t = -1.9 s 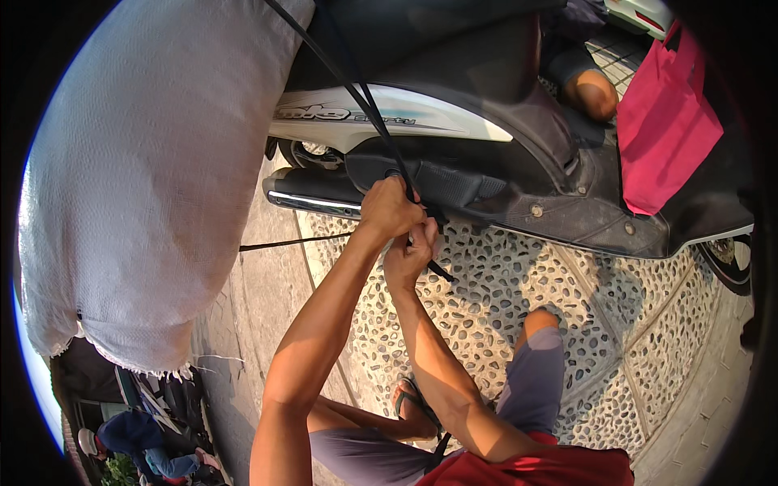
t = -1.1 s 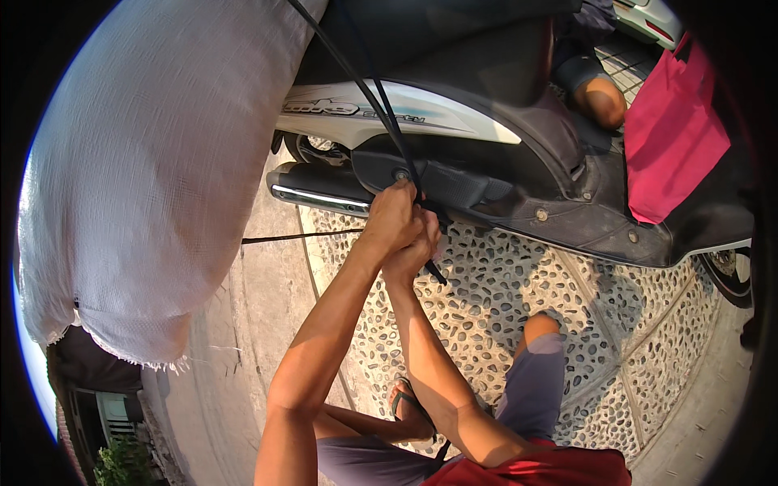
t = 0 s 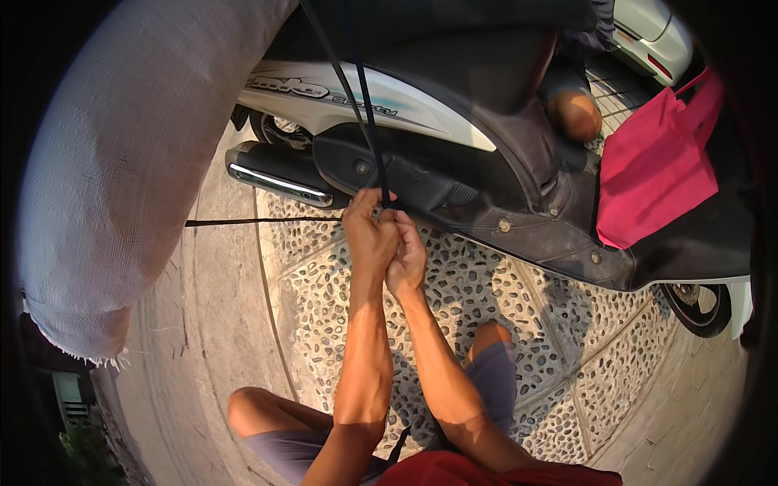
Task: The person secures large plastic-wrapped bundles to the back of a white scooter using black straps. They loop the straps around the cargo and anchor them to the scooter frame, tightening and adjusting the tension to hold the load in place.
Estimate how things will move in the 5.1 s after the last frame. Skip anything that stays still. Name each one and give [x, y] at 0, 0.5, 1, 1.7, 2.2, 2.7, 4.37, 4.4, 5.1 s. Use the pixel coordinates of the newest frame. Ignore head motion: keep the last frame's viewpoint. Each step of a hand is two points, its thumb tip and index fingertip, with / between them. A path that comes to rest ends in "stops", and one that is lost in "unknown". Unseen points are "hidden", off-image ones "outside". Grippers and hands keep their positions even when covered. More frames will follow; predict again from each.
dark navy fabric strap: [371, 122] [374, 127] [387, 122] [383, 130] [379, 128] [397, 150] [364, 120] [365, 121] [339, 101]
left hand: [384, 212]/[389, 198] [386, 215]/[391, 203] [393, 216]/[399, 193] [391, 213]/[391, 183] [397, 213]/[395, 184] [416, 234]/[417, 233] [403, 218]/[398, 207] [408, 220]/[400, 208] [410, 216]/[404, 217]
right hand: [384, 245]/[384, 223] [387, 248]/[391, 223] [392, 232]/[437, 212] [404, 219]/[418, 200] [418, 228]/[413, 219] [428, 272]/[436, 261] [416, 229]/[404, 227] [417, 229]/[405, 225] [372, 234]/[370, 220]

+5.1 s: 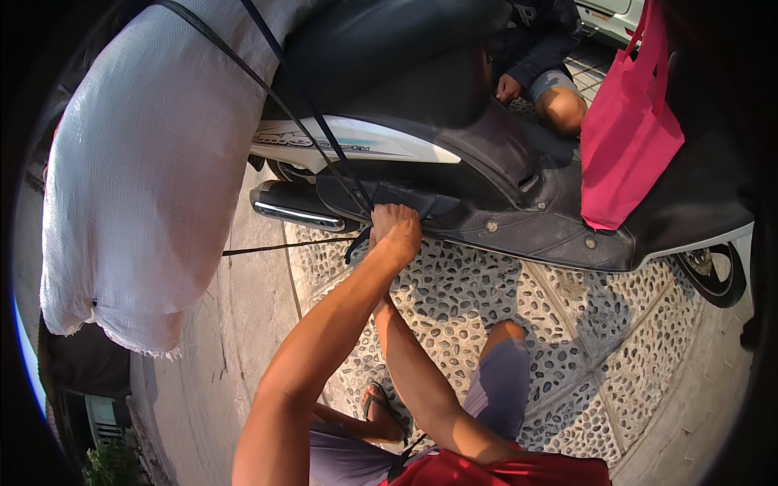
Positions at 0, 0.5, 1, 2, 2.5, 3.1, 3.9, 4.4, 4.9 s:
dark navy fabric strap: [333, 141] [319, 137] [307, 137] [312, 144] [344, 152] [357, 140] [343, 126] [344, 137] [347, 140]
left hand: [407, 229]/[403, 231] [398, 235]/[394, 229] [397, 243]/[392, 232] [396, 243]/[393, 233] [405, 238]/[410, 228] [412, 238]/[417, 232] [413, 237]/[410, 226] [414, 231]/[411, 222] [400, 229]/[404, 218]
right hand: [377, 250]/[375, 238] [380, 250]/[392, 234] [388, 255]/[388, 236] [389, 256]/[387, 240] [392, 246]/[395, 238] [395, 237]/[405, 237] [397, 236]/[406, 237] [397, 235]/[408, 231] [403, 234]/[401, 231]

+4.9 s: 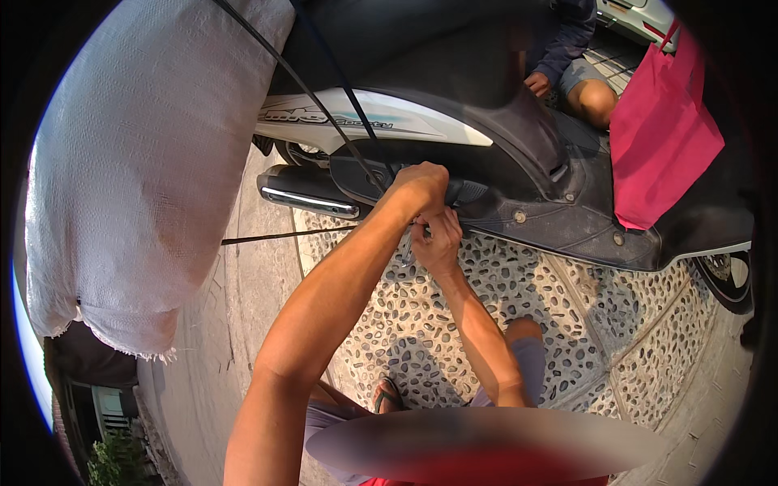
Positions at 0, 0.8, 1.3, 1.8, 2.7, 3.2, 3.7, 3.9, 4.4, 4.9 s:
dark navy fabric strap: [363, 119] [401, 153] [409, 156] [390, 144] [396, 101] outside stops
left hand: [422, 217]/[426, 205] [433, 230]/[426, 230] [429, 230]/[424, 235] [428, 227]/[420, 233] [437, 232]/[427, 234] [190, 362]/[269, 251] unknown
right hand: [425, 222]/[423, 218] [435, 251]/[441, 249] [433, 246]/[433, 235] [436, 240]/[437, 238] [437, 252]/[439, 240] [452, 366]/[458, 341] [465, 455]/[491, 420] [519, 439]/[535, 410] [659, 408]/[660, 379] [666, 473]/[666, 473]

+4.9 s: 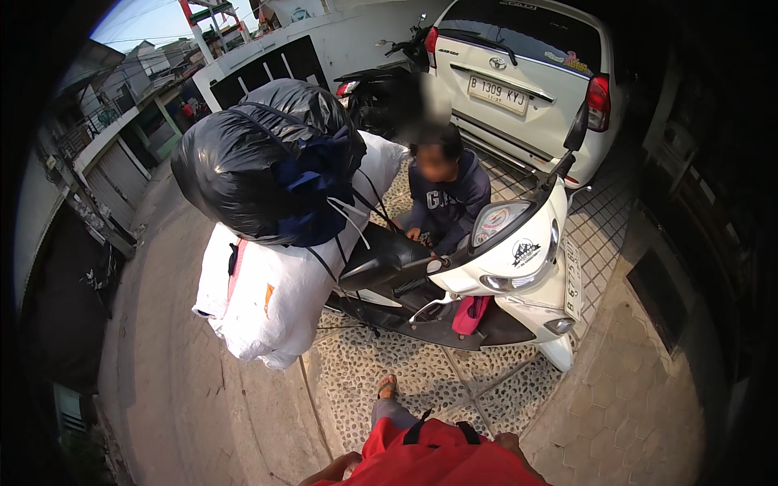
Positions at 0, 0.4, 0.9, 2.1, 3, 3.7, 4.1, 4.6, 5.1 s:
dark navy fabric strap: [343, 255] [343, 255] [343, 255] [358, 214] [370, 210] stops
left hand: [366, 448]/[366, 447] [383, 456]/[385, 459] [373, 433]/[378, 430] [379, 214]/[381, 219] [461, 438]/[458, 440] [581, 391]/[580, 399] [607, 314]/[606, 319] [560, 260]/[561, 261] [533, 229]/[531, 234]
right hand: [496, 442]/[497, 442] [526, 422]/[525, 420] [506, 441]/[504, 443] [486, 415]/[486, 414] [594, 385]/[593, 383] [655, 363]/[654, 365] [609, 208]/[606, 208] [526, 167]/[519, 169] [486, 189]/[482, 192]

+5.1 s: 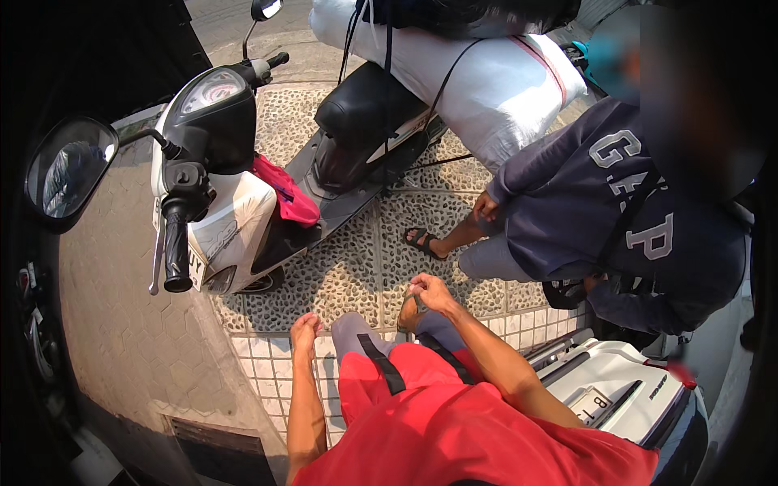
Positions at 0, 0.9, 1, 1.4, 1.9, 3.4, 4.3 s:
dark navy fabric strap: [388, 97] [386, 166] [385, 160] [384, 159] [377, 159] [376, 152] [376, 152]
left hand: [316, 317]/[317, 314] [352, 248]/[343, 242] [351, 249]/[343, 242] [354, 250]/[344, 245] [368, 243]/[358, 239] [379, 240]/[372, 236] [274, 392]/[276, 391]
right hand: [412, 289]/[413, 285] [389, 200]/[394, 188] [384, 197]/[385, 189] [393, 226]/[391, 227] [380, 194]/[380, 192] [402, 197]/[409, 180] [388, 302]/[391, 300]

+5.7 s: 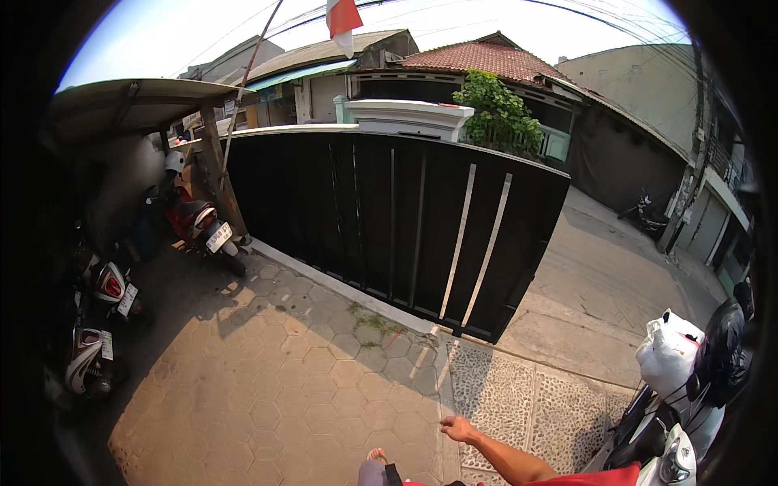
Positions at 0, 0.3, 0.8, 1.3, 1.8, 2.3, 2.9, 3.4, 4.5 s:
orange-handled scissors: [449, 106] [449, 106] [449, 106] [451, 102] [377, 328] [290, 473] outside hidden outside
left hand: outside [301, 380]/[301, 381] [327, 295]/[328, 298] [360, 227]/[361, 230] [376, 284]/[376, 289] [416, 397]/[414, 396] outside outside outside
right hand: [442, 428]/[441, 421] [452, 356]/[456, 354] [427, 109]/[432, 106] [439, 99]/[441, 98] [397, 319]/[394, 317] [303, 485]/[302, 480] outside unknown

